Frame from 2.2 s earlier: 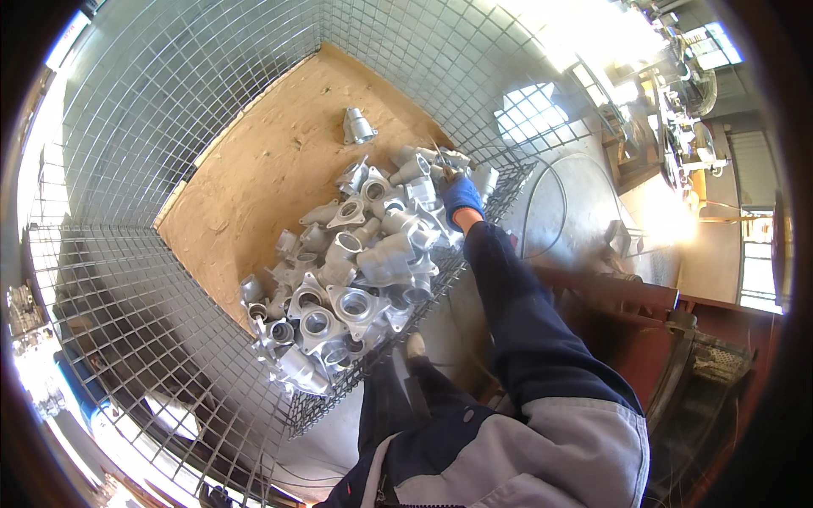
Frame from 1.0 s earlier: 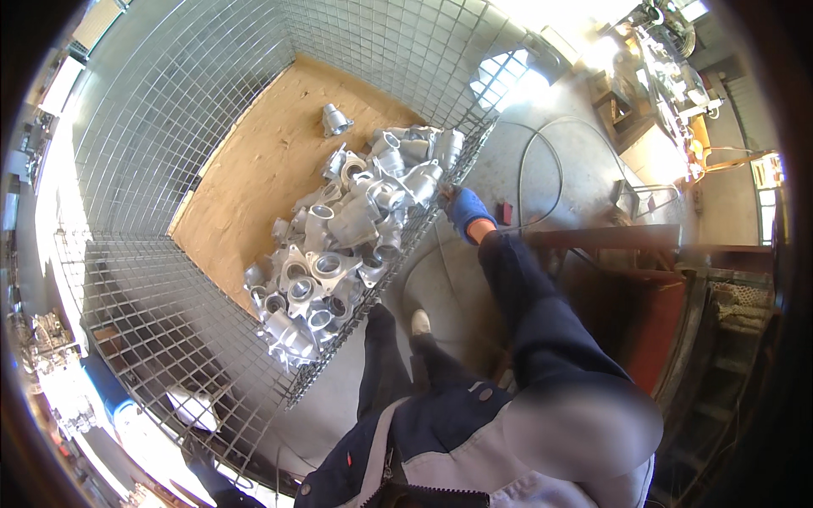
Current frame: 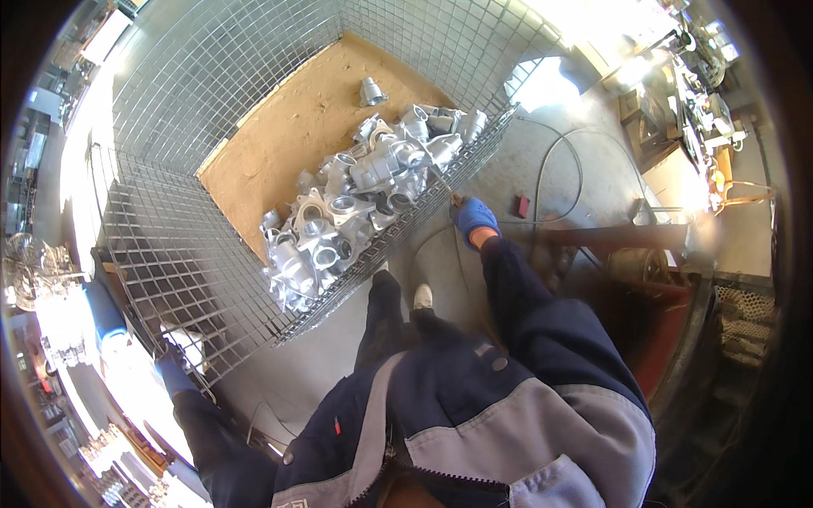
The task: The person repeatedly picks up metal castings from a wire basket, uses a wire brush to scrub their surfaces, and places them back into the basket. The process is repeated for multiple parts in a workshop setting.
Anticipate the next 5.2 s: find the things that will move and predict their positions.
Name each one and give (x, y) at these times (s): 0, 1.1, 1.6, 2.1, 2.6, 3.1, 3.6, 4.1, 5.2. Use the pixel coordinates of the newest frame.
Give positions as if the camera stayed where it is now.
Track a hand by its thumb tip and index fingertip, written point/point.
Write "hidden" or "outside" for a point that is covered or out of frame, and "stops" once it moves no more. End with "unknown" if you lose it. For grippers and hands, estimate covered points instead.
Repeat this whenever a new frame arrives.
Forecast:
air blow gun with hose: (456, 202) (389, 269) (375, 273) (355, 202) (314, 205) (416, 122) (460, 118) (473, 137) (370, 308)
left hand: (168, 329)/(159, 326) (172, 329)/(161, 327) (175, 334)/(167, 336) (162, 314)/(154, 315) (176, 332)/(167, 330) (190, 359)/(183, 354) (188, 360)/(180, 354) (179, 345)/(170, 339) (170, 331)/(164, 320)
right hand: (452, 208)/(461, 209) (397, 278)/(405, 271) (381, 273)/(388, 263) (353, 213)/(354, 208) (313, 210)/(318, 205) (404, 127)/(413, 128) (449, 115)/(459, 116) (467, 154)/(471, 156) (389, 310)/(395, 304)

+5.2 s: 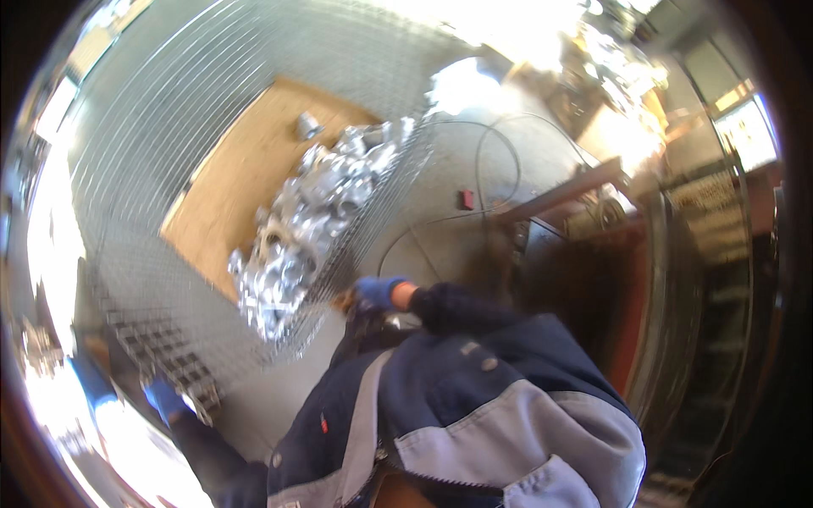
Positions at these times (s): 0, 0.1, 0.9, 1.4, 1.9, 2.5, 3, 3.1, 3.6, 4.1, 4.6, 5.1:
air blow gun with hose: (346, 300) (351, 266) (741, 268) hidden hidden (684, 81) (670, 83) (669, 90) (666, 104) (729, 111) hidden (770, 209)
left hand: (165, 374)/(158, 364) (159, 365)/(153, 354) (413, 220)/(423, 199) (447, 187)/(454, 169) (462, 158)/(466, 143) (498, 113)/(497, 113) (620, 99)/(628, 106) (622, 104)/(625, 110) (644, 116)/(648, 121) (636, 105)/(639, 108) (588, 91)/(587, 92) (606, 103)/(606, 104)
right hand: (363, 296)/(368, 292) (368, 274)/(374, 273) (751, 259)/(760, 263) unknown

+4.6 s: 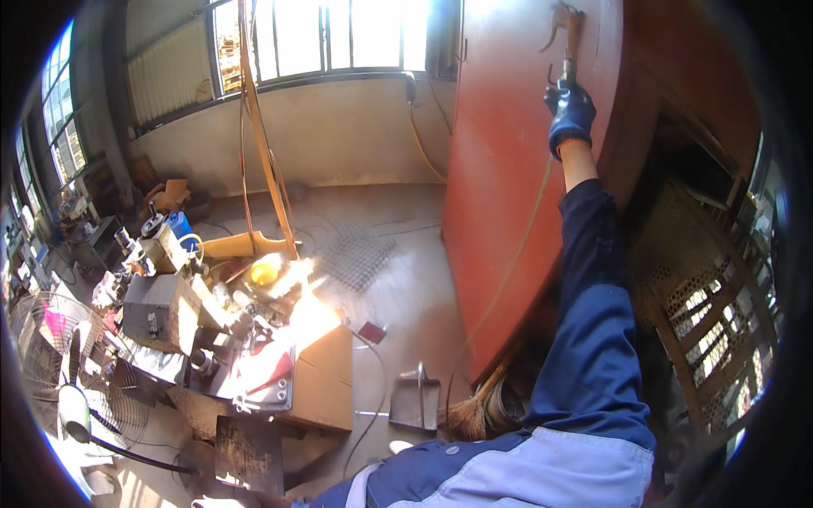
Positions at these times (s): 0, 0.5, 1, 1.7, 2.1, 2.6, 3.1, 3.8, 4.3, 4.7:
air blow gun with hose: (568, 32) (553, 66) hidden hidden hidden hidden hidden hidden hidden hidden
left hand: (311, 486)/(309, 484) (321, 453)/(320, 451) outside outside outside outside outside outside outside outside
right hand: (557, 80)/(558, 79) (548, 100)/(547, 99) (420, 256)/(413, 253) (309, 489)/(305, 486) outside outside outside outside outside outside

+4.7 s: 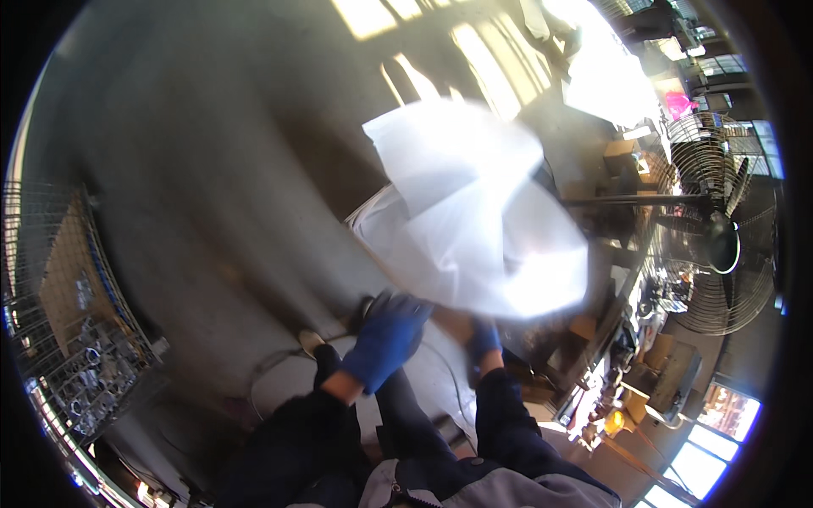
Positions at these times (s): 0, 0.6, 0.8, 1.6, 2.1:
cardboard box: (438, 248) (397, 239) (380, 230) (472, 223) hidden
white foam wrapping sheet: (476, 213) (432, 255) (405, 244) (526, 216) hidden
left hand: (419, 327)/(425, 307) (262, 424)/(262, 417) (258, 411)/(259, 404) (301, 459)/(297, 452) (304, 443)/(302, 438)
right hand: (468, 329)/(469, 312) (436, 322)/(430, 324) (412, 329)/(414, 327) (450, 276)/(438, 281) (213, 244)/(222, 246)

